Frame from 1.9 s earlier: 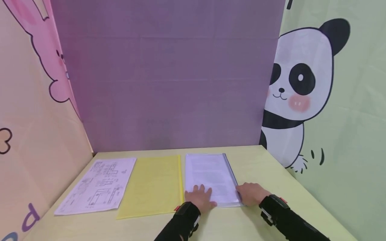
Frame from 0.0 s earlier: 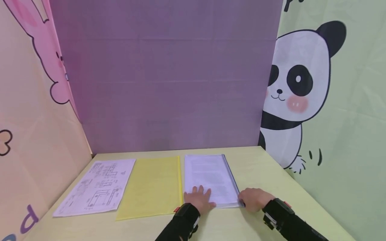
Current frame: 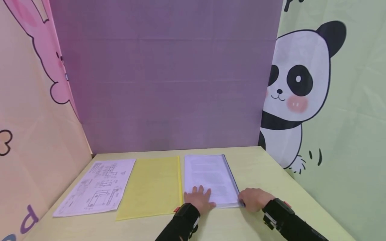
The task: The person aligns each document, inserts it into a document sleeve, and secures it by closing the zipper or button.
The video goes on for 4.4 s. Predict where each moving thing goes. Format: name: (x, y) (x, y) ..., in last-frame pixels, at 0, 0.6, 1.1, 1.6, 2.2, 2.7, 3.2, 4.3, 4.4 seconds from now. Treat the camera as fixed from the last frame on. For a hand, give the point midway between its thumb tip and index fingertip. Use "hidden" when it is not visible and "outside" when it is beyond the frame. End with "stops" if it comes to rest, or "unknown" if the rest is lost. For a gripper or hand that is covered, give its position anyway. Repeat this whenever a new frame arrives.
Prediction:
clear zipper sleeve with document: (210, 179) (210, 180) (210, 180) (210, 180) (210, 179) (210, 180) (211, 180) (247, 178) (249, 178)
right hand: (247, 205) (248, 205) (243, 197) (221, 185) (216, 194) (214, 192) (210, 192) (251, 190) (253, 190)

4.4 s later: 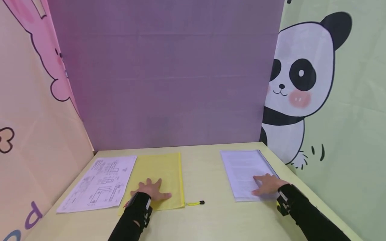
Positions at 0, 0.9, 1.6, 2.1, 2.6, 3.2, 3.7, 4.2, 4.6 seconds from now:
clear zipper sleeve with document: (250, 174) (263, 173) (266, 173) stops
yellow zipper document sleeve: (155, 182) (155, 182) (156, 181) (160, 181) (165, 181) (168, 182) (169, 181) (172, 183) (173, 183)
left hand: (167, 188) (167, 188) (167, 187) (172, 187) (177, 187) (180, 187) (180, 188) (184, 189) (186, 190)
right hand: (254, 186) (268, 185) unknown

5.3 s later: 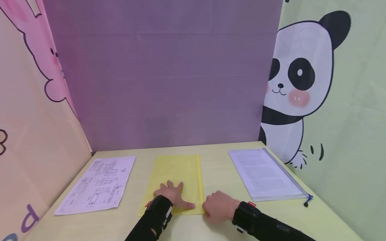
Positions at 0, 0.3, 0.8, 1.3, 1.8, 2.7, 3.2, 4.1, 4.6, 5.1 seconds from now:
yellow zipper document sleeve: (174, 184) (174, 184) (175, 184) (175, 184) (175, 183) (178, 183) (181, 183) (186, 182) stops
right hand: (210, 213) (209, 209) (209, 203) (208, 202) (207, 198) (207, 201) (204, 204) (196, 209) stops

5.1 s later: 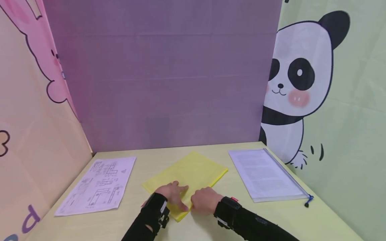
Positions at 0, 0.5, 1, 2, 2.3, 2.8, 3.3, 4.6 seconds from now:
right hand: (198, 207) (197, 207) (198, 205) (201, 203) (202, 202) (202, 201) (203, 200) (211, 192)

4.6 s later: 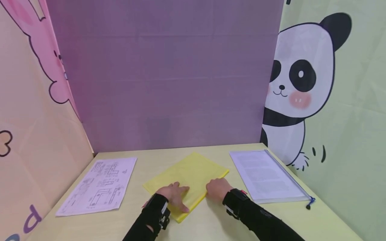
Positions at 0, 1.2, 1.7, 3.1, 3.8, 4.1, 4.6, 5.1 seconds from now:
right hand: (212, 193) (212, 199) (216, 196) (221, 192) (223, 191) stops

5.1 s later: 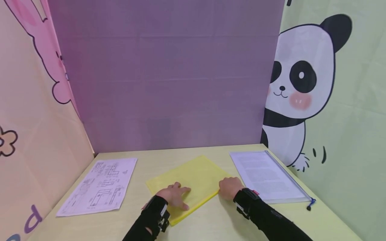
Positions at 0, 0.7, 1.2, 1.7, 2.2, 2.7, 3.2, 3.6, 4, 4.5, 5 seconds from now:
right hand: (224, 190) (226, 190) (228, 189) (228, 188) (230, 187) (232, 186) (233, 185) (234, 184) (235, 184) (238, 183) (238, 183)

